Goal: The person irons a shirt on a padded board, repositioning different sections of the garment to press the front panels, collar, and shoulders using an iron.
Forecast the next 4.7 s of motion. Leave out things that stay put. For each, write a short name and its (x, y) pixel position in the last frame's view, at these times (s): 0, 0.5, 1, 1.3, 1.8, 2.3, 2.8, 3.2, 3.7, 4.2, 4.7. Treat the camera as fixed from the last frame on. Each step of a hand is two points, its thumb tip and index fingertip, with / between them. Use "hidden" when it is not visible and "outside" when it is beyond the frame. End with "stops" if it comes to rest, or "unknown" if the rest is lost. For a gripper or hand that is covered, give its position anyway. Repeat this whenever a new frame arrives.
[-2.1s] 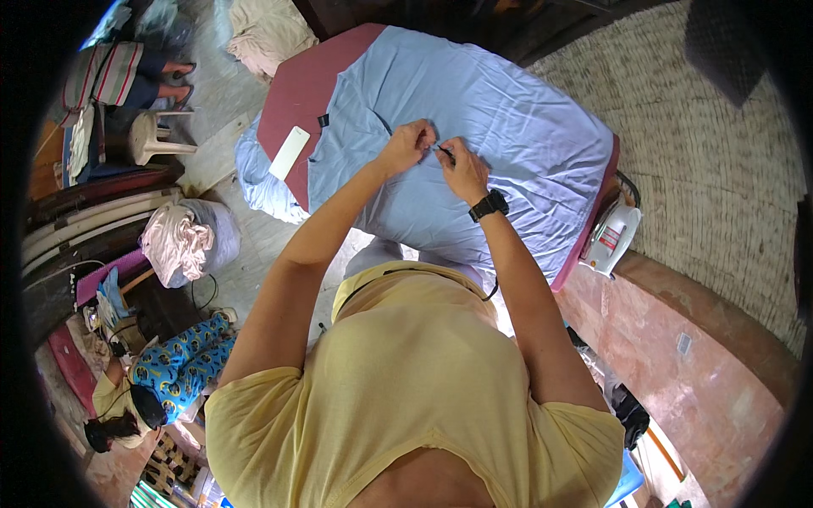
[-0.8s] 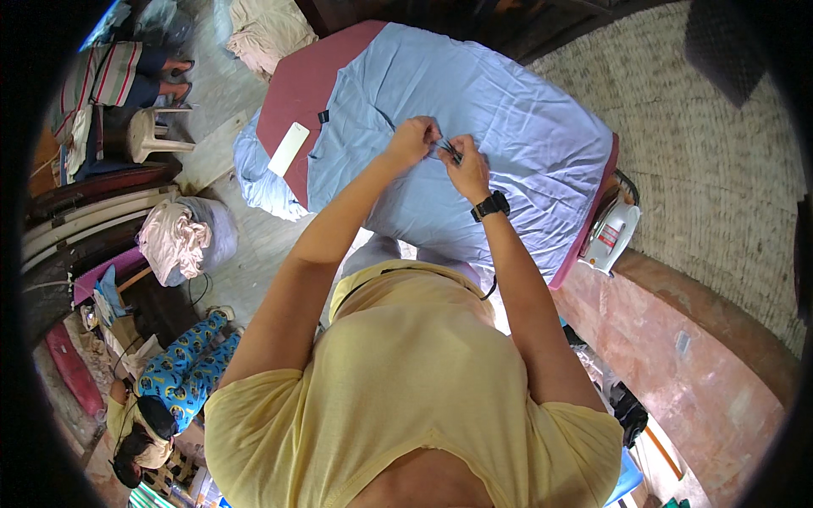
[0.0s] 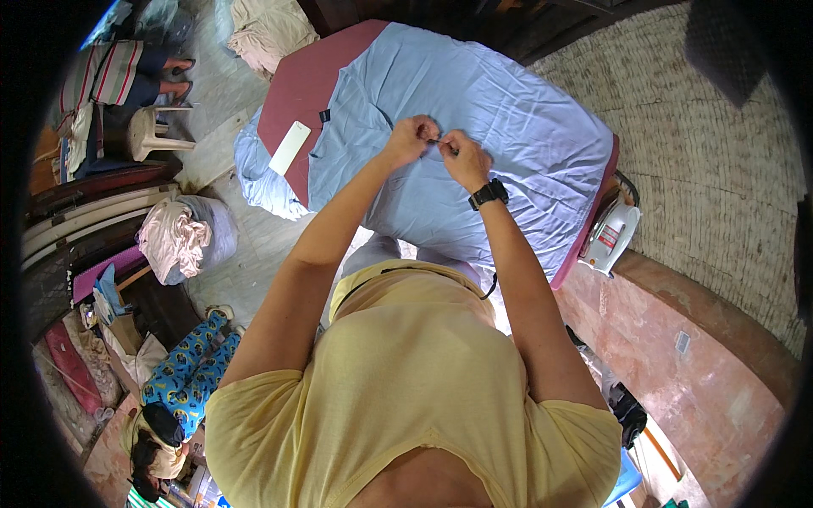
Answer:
light blue buttoned shirt: (462, 156) (456, 151) (454, 151) (451, 152) (455, 148) (446, 154) (446, 154) (449, 149) stops
small dark thread snips: (446, 146) (505, 158) (458, 146) (460, 148) (459, 149) (341, 66) (319, 66) (330, 61) stops
left hand: (429, 140)/(434, 136) (361, 110)/(366, 97) (383, 147)/(386, 139) (369, 184)/(371, 178) (319, 152)/(318, 149) (289, 201)/(282, 187) (301, 217)/(296, 218) (298, 188)/(302, 191) (303, 170)/(299, 174) (285, 189)/(283, 189) (321, 182)/(315, 160)
right hand: (442, 145)/(449, 141) (493, 156)/(501, 153) (443, 154)/(455, 134) (444, 155)/(457, 135) (445, 154)/(458, 135) (345, 66)/(339, 58) (323, 66)/(314, 56) (336, 161)/(327, 153) (337, 165)/(325, 156) (320, 167)/(320, 163) (341, 185)/(332, 173)

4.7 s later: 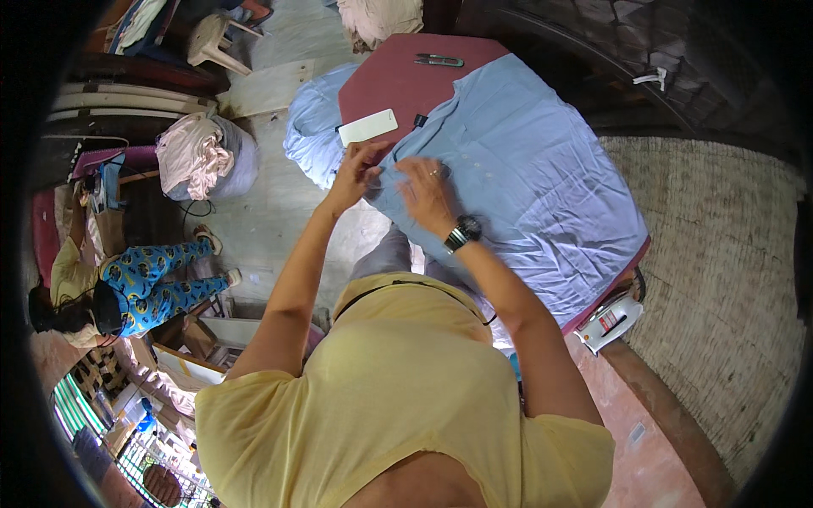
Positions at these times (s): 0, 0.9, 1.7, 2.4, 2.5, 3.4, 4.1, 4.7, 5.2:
left hand: (380, 170)/(385, 146) (425, 104)/(427, 97) (395, 138)/(396, 116) (423, 159)/(426, 144) (429, 162)/(431, 146) (574, 267)/(592, 274) (566, 276)/(584, 274) (441, 130)/(429, 119) (447, 114)/(435, 109)
right hand: (403, 183)/(400, 169) (471, 92)/(468, 84) (474, 78)/(476, 60) (552, 277)/(563, 271) (557, 284)/(566, 280) (582, 288)/(585, 297) (571, 302)/(585, 295) (571, 270)/(594, 266) (572, 271)/(594, 264)

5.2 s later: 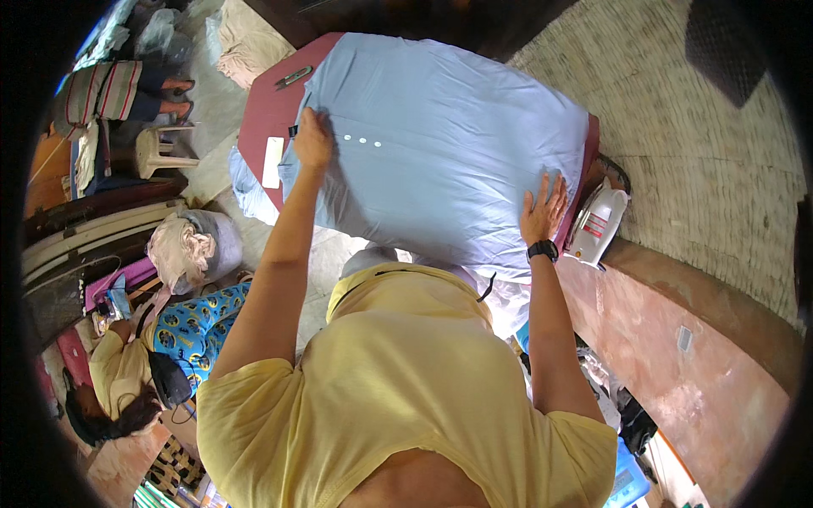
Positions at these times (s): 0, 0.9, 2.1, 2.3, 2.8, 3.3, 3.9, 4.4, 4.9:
light blue buttoned shirt: (438, 152) (453, 160) (440, 152) (428, 150) (432, 149) (430, 152) (440, 157) stops
white electric iron: (597, 224) (597, 224) (555, 213) (558, 206) (561, 203) (559, 205) (549, 204) (544, 199) (529, 207)
left hand: (327, 116)/(316, 117) (396, 118)/(391, 104) (341, 142)/(338, 134) (321, 149)/(312, 143) (327, 126)/(315, 129) (321, 118)/(312, 124) (318, 119)/(311, 121) stops
right hand: (529, 192)/(547, 173) (528, 194)/(553, 178) (556, 199)/(576, 206) (565, 186)/(583, 196) (570, 185)/(594, 185) (564, 189)/(582, 199) (544, 203)/(564, 208) (538, 203)/(557, 192) (526, 222)/(543, 204)

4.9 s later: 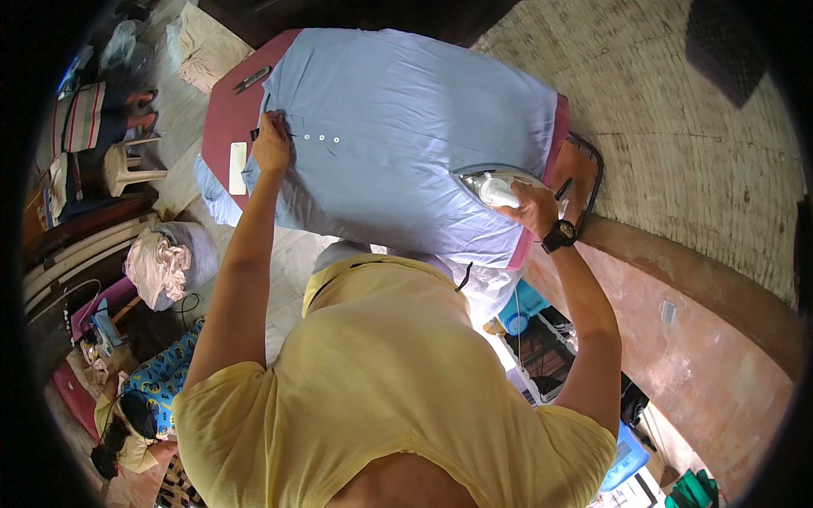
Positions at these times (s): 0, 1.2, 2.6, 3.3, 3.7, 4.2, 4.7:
light blue buttoned shirt: (406, 146) (389, 144) (379, 141) stops
white electric iron: (500, 190) (443, 164) (361, 124) (317, 117) (310, 116) (308, 118) (303, 114)
left hand: (279, 116)/(273, 116) (277, 118)/(270, 116) (282, 118)/(277, 116) (272, 139)/(279, 115) (268, 135)/(265, 127) (280, 151)/(270, 149) (282, 151)/(273, 150)
right hand: (498, 206)/(514, 187) (435, 177)/(450, 155) (349, 133)/(370, 111) (307, 124)/(326, 101) (299, 126)/(318, 102) (295, 125)/(315, 100) (293, 127)/(311, 101)

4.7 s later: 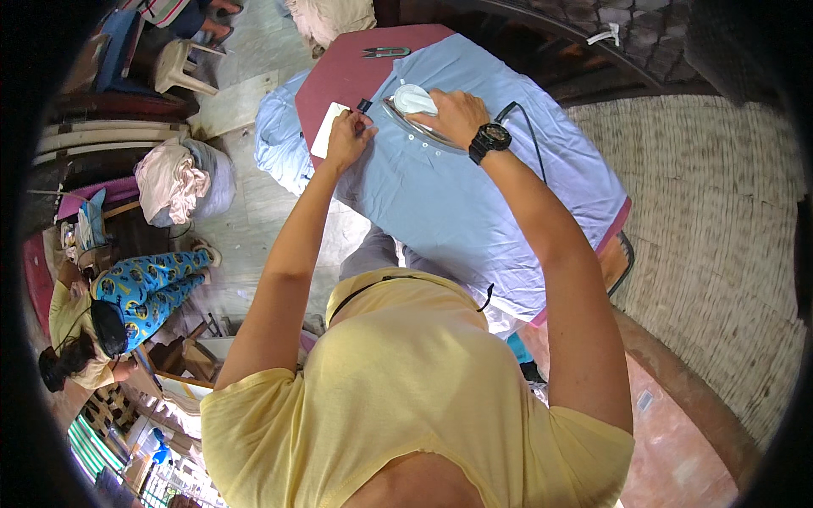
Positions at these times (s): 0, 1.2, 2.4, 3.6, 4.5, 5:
white electric iron: (422, 112) (475, 194) (411, 167) (384, 143) (412, 178) (413, 193)
left hand: (375, 132)/(365, 127) (370, 119)/(360, 119) (366, 120)/(370, 113) (340, 102)/(342, 91) (378, 140)/(396, 126) (377, 139)/(394, 126)
right hand: (412, 120)/(435, 104) (460, 201)/(484, 192) (388, 170)/(413, 171) (359, 143)/(380, 150) (399, 171)/(412, 184) (401, 187)/(414, 198)

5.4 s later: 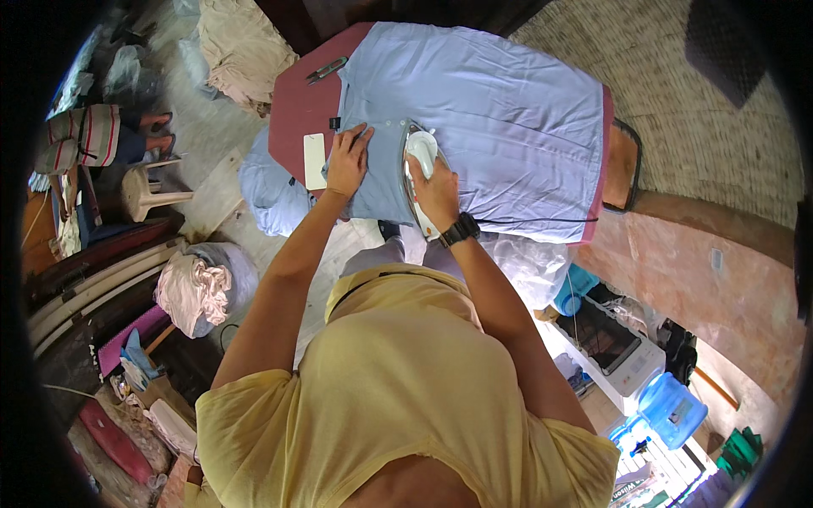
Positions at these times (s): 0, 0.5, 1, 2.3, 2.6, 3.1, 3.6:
white electric iron: (424, 165) (477, 160) (468, 133) (516, 144) (518, 143) (625, 176) (625, 179)
left hand: (362, 149)/(373, 128) (361, 107)/(355, 96) (352, 112)/(343, 105) (436, 150)/(433, 122) (435, 150)/(434, 122) (556, 160)/(567, 157) (570, 158)/(579, 160)
right hand: (410, 162)/(424, 172) (470, 145)/(483, 154) (469, 112)/(476, 130) (527, 133)/(527, 143) (527, 133)/(531, 139) (638, 152)/(633, 170) (607, 170)/(624, 174)

